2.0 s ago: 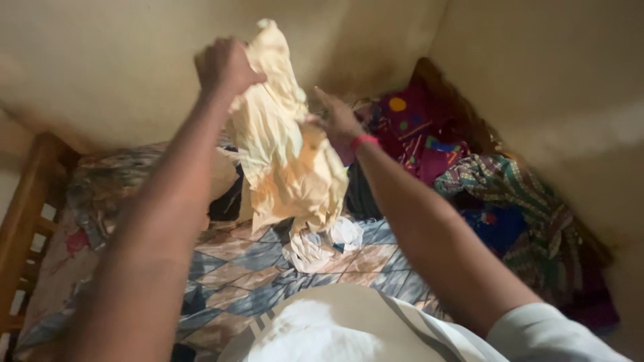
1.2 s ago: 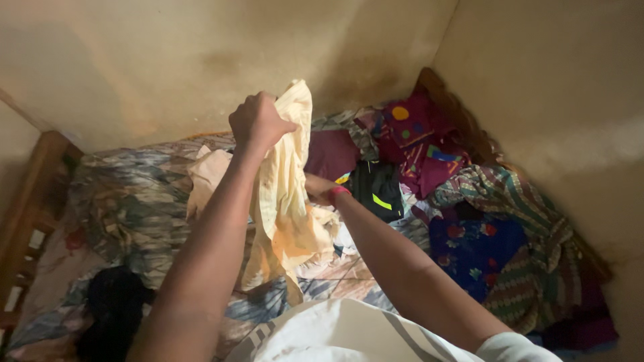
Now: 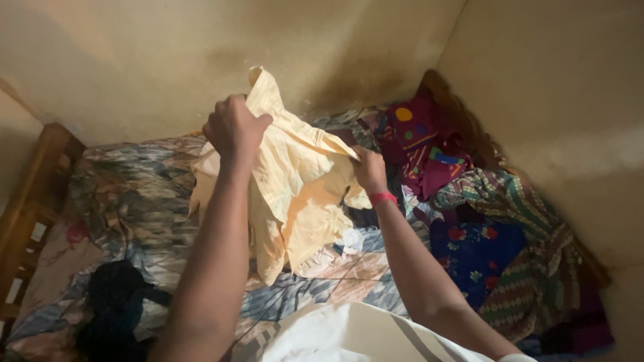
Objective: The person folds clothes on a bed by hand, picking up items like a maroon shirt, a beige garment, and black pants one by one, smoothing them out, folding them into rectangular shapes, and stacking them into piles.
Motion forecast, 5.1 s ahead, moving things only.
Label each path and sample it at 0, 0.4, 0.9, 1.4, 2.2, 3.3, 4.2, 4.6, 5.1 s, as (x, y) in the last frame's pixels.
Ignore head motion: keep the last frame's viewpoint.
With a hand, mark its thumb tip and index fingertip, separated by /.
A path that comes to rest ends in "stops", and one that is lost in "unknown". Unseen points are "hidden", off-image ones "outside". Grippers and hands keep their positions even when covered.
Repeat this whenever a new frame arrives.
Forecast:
pale yellow button-up shirt: (297, 176) (281, 185) (252, 192) (281, 205) (301, 168) (309, 185) (287, 202) (291, 296) (309, 299)
left hand: (265, 117)/(246, 111) (234, 123)/(214, 115) (206, 131)/(186, 127) (272, 144)/(256, 151) (263, 126)/(249, 136) (288, 189)/(269, 171) (203, 192)/(170, 179) (180, 301)/(165, 300) (288, 268)/(270, 250)
right hand: (348, 159)/(347, 149) (341, 191)/(344, 184) (389, 216)/(391, 198) (264, 184)/(265, 146) (328, 99)/(330, 87) (348, 109)/(346, 98) (378, 170)/(374, 172) (401, 228)/(393, 224) (318, 272)/(299, 261)

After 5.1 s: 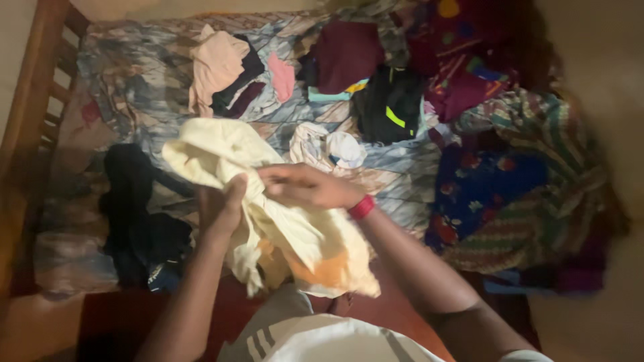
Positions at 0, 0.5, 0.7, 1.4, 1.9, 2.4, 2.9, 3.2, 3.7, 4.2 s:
pale yellow button-up shirt: (270, 211) (203, 229) (209, 231) (209, 188) (279, 133) (305, 130) (314, 151) (314, 151) (328, 139) (315, 139)
white long-sleeved shirt: (325, 148) (325, 148) (319, 156) (21, 156) (96, 206) stops
left hand: (245, 177)/(233, 153) (204, 216)/(192, 200) (205, 221)/(195, 208) (202, 197)/(190, 191) (289, 111)/(281, 101) (278, 158)/(268, 144) (291, 119)/(271, 92) (290, 182)/(267, 172) (289, 182)/(275, 178) (204, 176)/(196, 166)
right hand: (281, 185)/(263, 171) (315, 168)/(320, 134) (318, 158)/(323, 147) (169, 112)/(159, 113) (303, 126)/(299, 120) (304, 175)/(311, 140) (311, 113)/(325, 82) (333, 186)/(340, 157) (315, 195)/(330, 165) (309, 213)/(320, 179)

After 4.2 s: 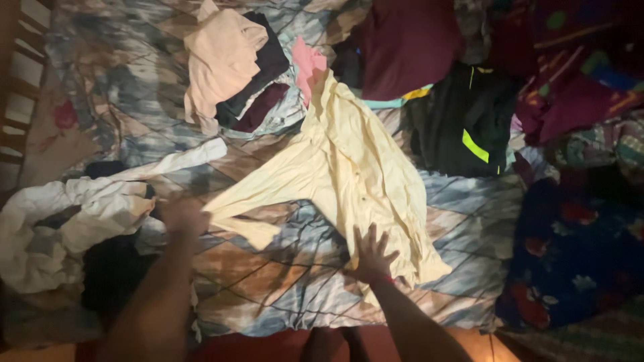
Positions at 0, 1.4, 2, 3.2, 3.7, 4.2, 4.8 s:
pale yellow button-up shirt: (357, 181) (306, 202) (310, 202) (354, 192) (352, 182) (330, 191) (311, 210)
left hand: (206, 216)/(196, 201) (234, 180)/(210, 169) (295, 166)/(282, 152) (323, 140)/(288, 121) (328, 149)/(303, 127) (252, 195)/(237, 188) (307, 171)/(281, 143)
right hand: (341, 273)/(358, 226) (309, 299)/(301, 276) (376, 208)/(387, 185) (474, 232)/(480, 234) (384, 252)/(391, 225) (370, 273)/(366, 260) (327, 229)/(343, 195)

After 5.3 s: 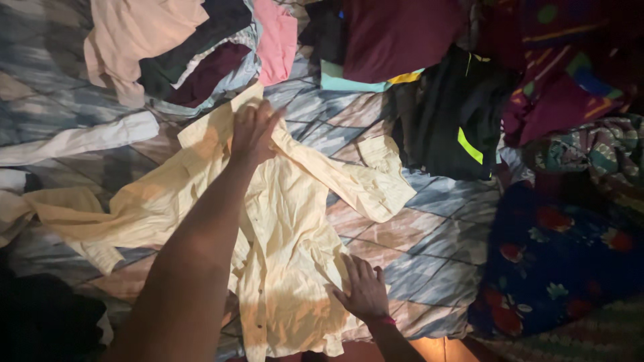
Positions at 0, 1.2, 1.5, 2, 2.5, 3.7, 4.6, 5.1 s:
pale yellow button-up shirt: (282, 221) (299, 206) (291, 209) (294, 207) (295, 207) (299, 192) stops
left hand: (273, 153)/(280, 111) (230, 184)/(242, 168) (207, 180)/(221, 172) (218, 150)/(220, 138) (222, 158)/(186, 112) (293, 105)/(298, 84) (261, 98)/(262, 96) (255, 112)/(256, 98)
right hand: (335, 289)/(347, 252) (321, 300)/(325, 278) (338, 310)/(353, 282) (311, 315)/(310, 301) (351, 241)/(375, 215) (367, 134)/(367, 126) (320, 241)/(316, 201) (346, 236)/(342, 213)

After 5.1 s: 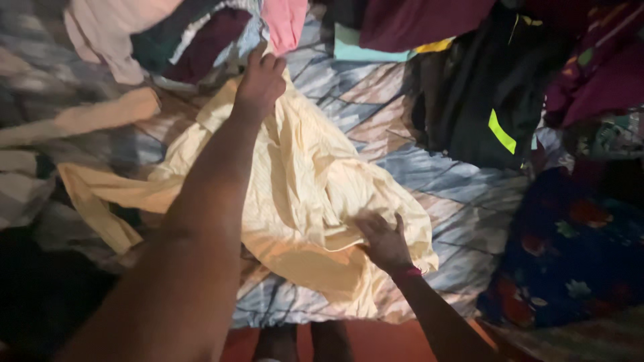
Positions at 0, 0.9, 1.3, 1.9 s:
pale yellow button-up shirt: (307, 196) (291, 189) (280, 187) (310, 187)
left hand: (267, 99)/(269, 83) (160, 168)/(137, 128) (93, 214)/(77, 201) (211, 148)/(193, 152)
right hand: (359, 245)/(357, 220) (277, 227)/(301, 171) (202, 211)/(205, 156) (283, 220)/(277, 222)

